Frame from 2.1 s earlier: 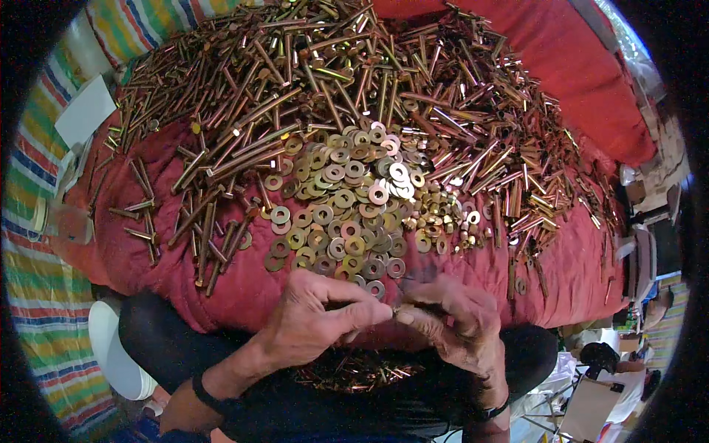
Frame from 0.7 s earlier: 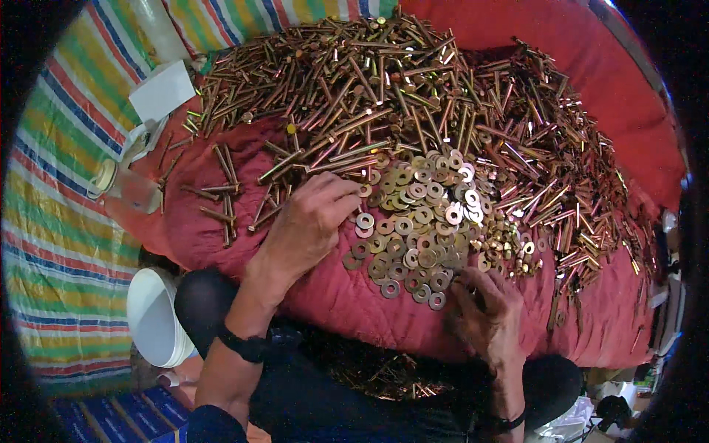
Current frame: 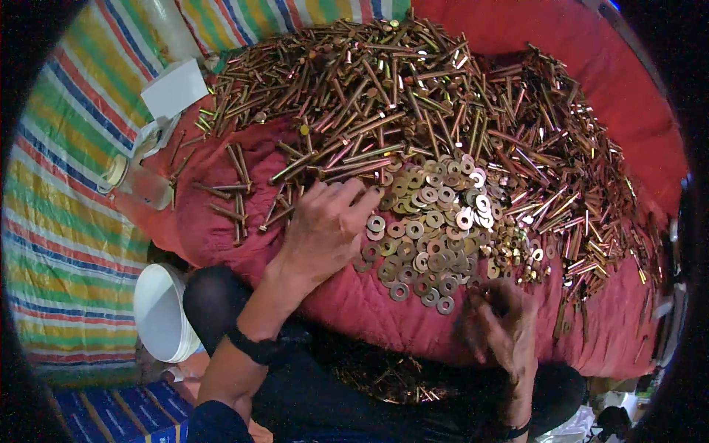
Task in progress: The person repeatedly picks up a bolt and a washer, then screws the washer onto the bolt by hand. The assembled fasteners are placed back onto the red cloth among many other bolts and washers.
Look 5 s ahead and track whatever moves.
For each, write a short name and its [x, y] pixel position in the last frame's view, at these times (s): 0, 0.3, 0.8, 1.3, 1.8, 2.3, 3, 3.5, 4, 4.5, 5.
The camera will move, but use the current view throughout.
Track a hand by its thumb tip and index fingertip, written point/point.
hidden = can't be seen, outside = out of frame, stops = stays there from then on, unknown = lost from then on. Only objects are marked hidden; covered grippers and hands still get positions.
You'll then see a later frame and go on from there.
long brass hex bolt: hidden hidden [317, 222] [436, 305] [444, 303] [434, 304] [435, 320] [438, 337] [447, 319] [445, 316] [450, 308]
flat brass washer: hidden hidden [475, 285] [472, 290] [474, 297] [469, 304] [466, 326] hidden hidden hidden hidden
brass anchor sleeve: [476, 290] [478, 291] [494, 289] [490, 300] [496, 303] [482, 308] [490, 326] [422, 337] hidden hidden hidden
left hand: [359, 221]/[371, 202] [341, 220]/[345, 202] [320, 225]/[324, 214] [423, 305]/[440, 298] [423, 317]/[447, 302] [426, 308]/[437, 300] [425, 317]/[432, 312] [448, 308]/[458, 328] [445, 321]/[457, 312] [445, 322]/[454, 312] [442, 310]/[447, 306]
right hand: [479, 301]/[480, 297] [478, 300]/[480, 292] [484, 292]/[488, 281] [477, 305]/[480, 288] [475, 314]/[480, 289] [487, 320]/[485, 286] [473, 335]/[488, 307] [490, 314]/[495, 297] [517, 285]/[521, 273] [522, 271]/[531, 259] [512, 296]/[503, 270]

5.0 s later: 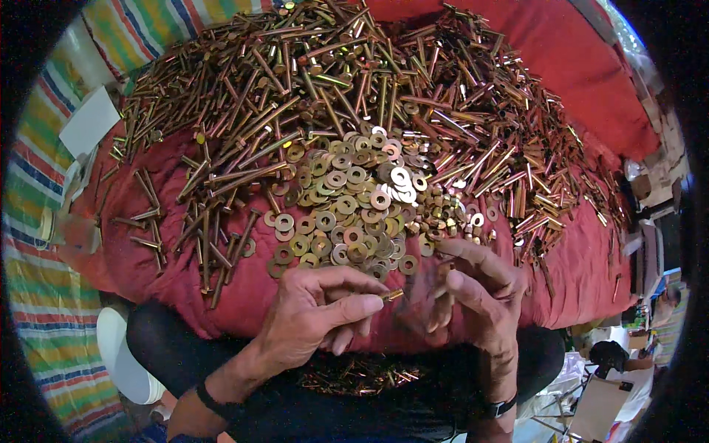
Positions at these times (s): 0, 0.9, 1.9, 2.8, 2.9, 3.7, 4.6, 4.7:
long brass hex bolt: [383, 299] [382, 304] [384, 319] [380, 308] [381, 309] [391, 320] [373, 379] [351, 388]
small brass cone nut: [448, 266] [418, 299] [413, 317] [410, 300] [410, 300] [417, 317] [405, 398] [345, 410]
left hand: [374, 304]/[381, 296] [373, 304]/[375, 308] [378, 323]/[376, 323] [376, 316]/[371, 308] [376, 317]/[371, 308] [386, 326]/[382, 319] [385, 367]/[383, 359] [342, 311]/[339, 301]
right hand: [451, 275]/[437, 246] [418, 303]/[424, 278] [408, 329]/[412, 301] [417, 310]/[424, 282] [413, 314]/[421, 285] [410, 330]/[418, 308] [445, 288]/[449, 270] [477, 225]/[480, 199]

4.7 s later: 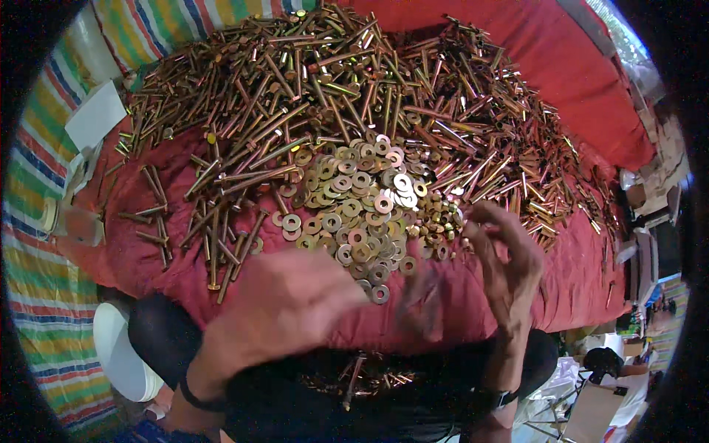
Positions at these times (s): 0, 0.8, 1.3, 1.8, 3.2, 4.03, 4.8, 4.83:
long brass hex bolt: hidden [296, 249] [323, 296] [361, 294] hidden [380, 290] [369, 317] [368, 319]
brass anchor sleeve: hidden hidden [418, 267] [419, 266] hidden [392, 282] [388, 318] [388, 319]
left hand: [345, 308]/[343, 298] [295, 219]/[287, 184] [319, 295]/[310, 282] [348, 305]/[342, 300] [363, 270]/[386, 290] [383, 303]/[381, 280] [365, 318]/[375, 302] [360, 317]/[374, 303]
right hand: [474, 229]/[477, 205] [490, 196]/[480, 179] [422, 276]/[420, 257] [416, 281]/[416, 266] [384, 360]/[359, 324] [462, 259]/[462, 248] [373, 329]/[381, 300] [372, 328]/[380, 301]

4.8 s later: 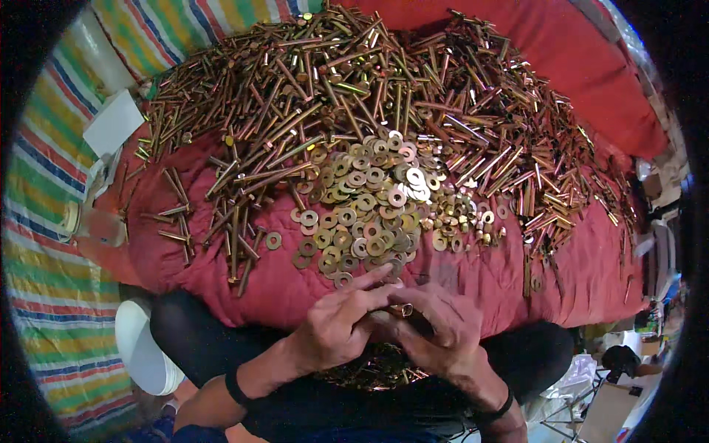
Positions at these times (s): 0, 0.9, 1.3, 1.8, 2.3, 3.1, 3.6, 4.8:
long brass hex bolt: [383, 310] [366, 271] [381, 284] [377, 281] [390, 291] [384, 312] [374, 302] [393, 304]
small brass cone nut: hidden hidden hidden hidden [419, 286] [421, 303] [416, 294] [417, 301]
left hand: [376, 309]/[389, 294] [356, 283]/[371, 257] [376, 292]/[381, 278] [370, 289]/[375, 277] [384, 297]/[384, 294] [387, 322]/[383, 305] [384, 310]/[379, 296] [389, 317]/[389, 310]
right hand: [387, 320]/[393, 292] [473, 235]/[477, 228] [462, 227]/[471, 221] [461, 233]/[465, 218] [422, 301]/[424, 279] [419, 301]/[421, 299] [417, 311]/[426, 280] [409, 313]/[416, 296]

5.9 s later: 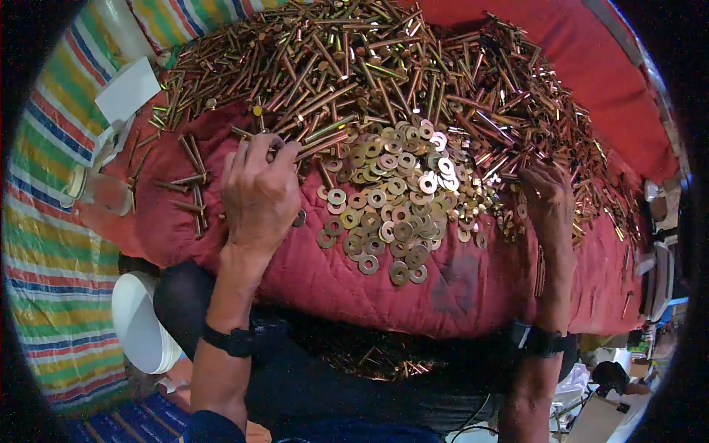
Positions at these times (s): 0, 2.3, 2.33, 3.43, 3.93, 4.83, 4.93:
long brass hex bolt: hidden [403, 277] [403, 276] [397, 296] [403, 294] [412, 292] [410, 270]
flat brass washer: hidden [444, 265] [445, 265] [411, 297] hidden hidden hidden
brass anchor sleeve: hidden [448, 260] [450, 261] [452, 297] [443, 297] [427, 297] [428, 266]
left hand: [287, 164]/[293, 146] [401, 285]/[399, 276] [401, 286]/[402, 275] [393, 302]/[390, 294] [406, 265]/[433, 292] [410, 293]/[423, 271] [409, 284]/[419, 257]
right hand: [526, 183]/[525, 168] [443, 277]/[446, 259] [442, 279]/[445, 260] [452, 312]/[445, 280] [409, 341]/[405, 309] [471, 241]/[479, 222] [468, 239]/[474, 221]

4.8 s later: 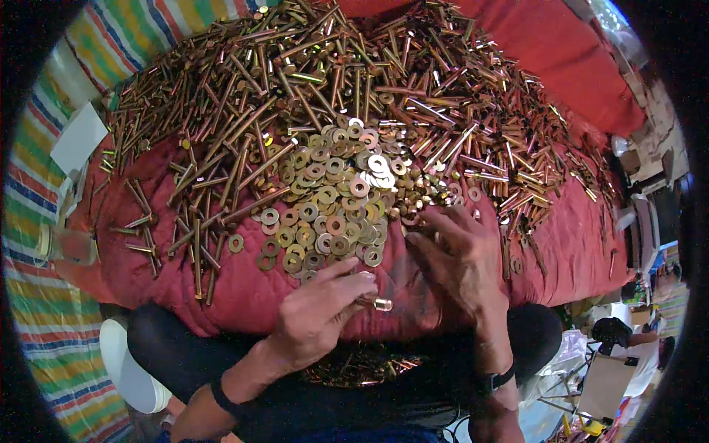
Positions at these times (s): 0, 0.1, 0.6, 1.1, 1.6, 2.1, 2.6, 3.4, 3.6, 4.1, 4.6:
long brass hex bolt: [363, 300] [354, 280] [360, 278] [368, 298] [366, 292] [363, 284] [361, 291] [368, 307] [366, 307] [350, 299] [357, 304]
brass anchor sleeve: [380, 303] [373, 272] hidden hidden hidden hidden hidden hidden hidden hidden hidden
small brass cone nut: hidden hidden hidden [395, 290] [393, 287] [390, 275] [387, 284] [396, 300] [395, 298] [391, 286] [395, 294]
left hand: [362, 301]/[369, 278] [357, 294]/[361, 265] [356, 293]/[362, 275] [353, 297]/[359, 303] [351, 294]/[354, 307] [347, 286]/[354, 302] [346, 293]/[350, 303] [359, 308]/[356, 313] [364, 322]/[353, 306] [360, 307]/[351, 295] [364, 310]/[358, 298]
right hand: [422, 235]/[427, 214] [420, 233]/[423, 214] [431, 224]/[431, 209] [397, 303]/[394, 279] [402, 289]/[403, 263] [401, 270]/[392, 257] [389, 295]/[391, 268] [392, 315]/[392, 289] [392, 300]/[396, 293] [402, 294]/[407, 275] [402, 291]/[409, 287]

